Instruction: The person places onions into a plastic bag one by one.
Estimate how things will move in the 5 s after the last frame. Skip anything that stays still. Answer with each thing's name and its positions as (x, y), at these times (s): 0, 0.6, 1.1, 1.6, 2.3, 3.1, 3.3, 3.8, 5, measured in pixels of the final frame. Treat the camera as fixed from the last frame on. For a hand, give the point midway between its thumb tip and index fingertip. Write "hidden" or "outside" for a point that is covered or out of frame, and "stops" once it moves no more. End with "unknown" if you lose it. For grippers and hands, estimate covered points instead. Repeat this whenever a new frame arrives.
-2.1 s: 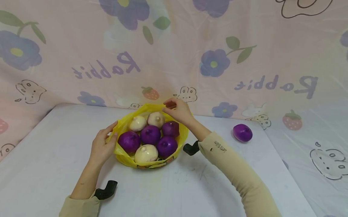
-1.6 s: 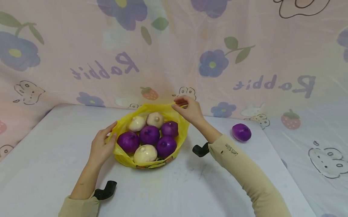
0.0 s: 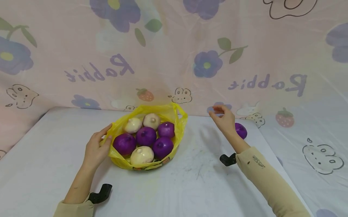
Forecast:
purple onion: (239, 131) (239, 131) (239, 131) (235, 130) (236, 131) (231, 122) (228, 119) (219, 117) (185, 105)
right hand: (213, 109) (227, 116) (235, 120) (239, 124) (239, 128) (234, 119) (231, 116) (221, 113) (188, 102)

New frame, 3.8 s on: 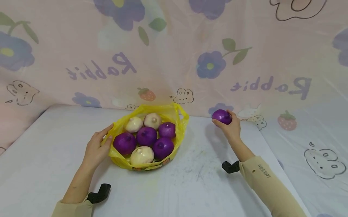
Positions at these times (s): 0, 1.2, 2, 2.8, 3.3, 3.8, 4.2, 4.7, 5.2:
purple onion: (222, 118) (188, 106) (164, 111) (139, 123) (127, 125) (123, 127) (124, 128) (125, 131) (125, 131)
right hand: (223, 115) (190, 103) (164, 108) (137, 121) (127, 123) (122, 126) (124, 125) (129, 129) (136, 123)

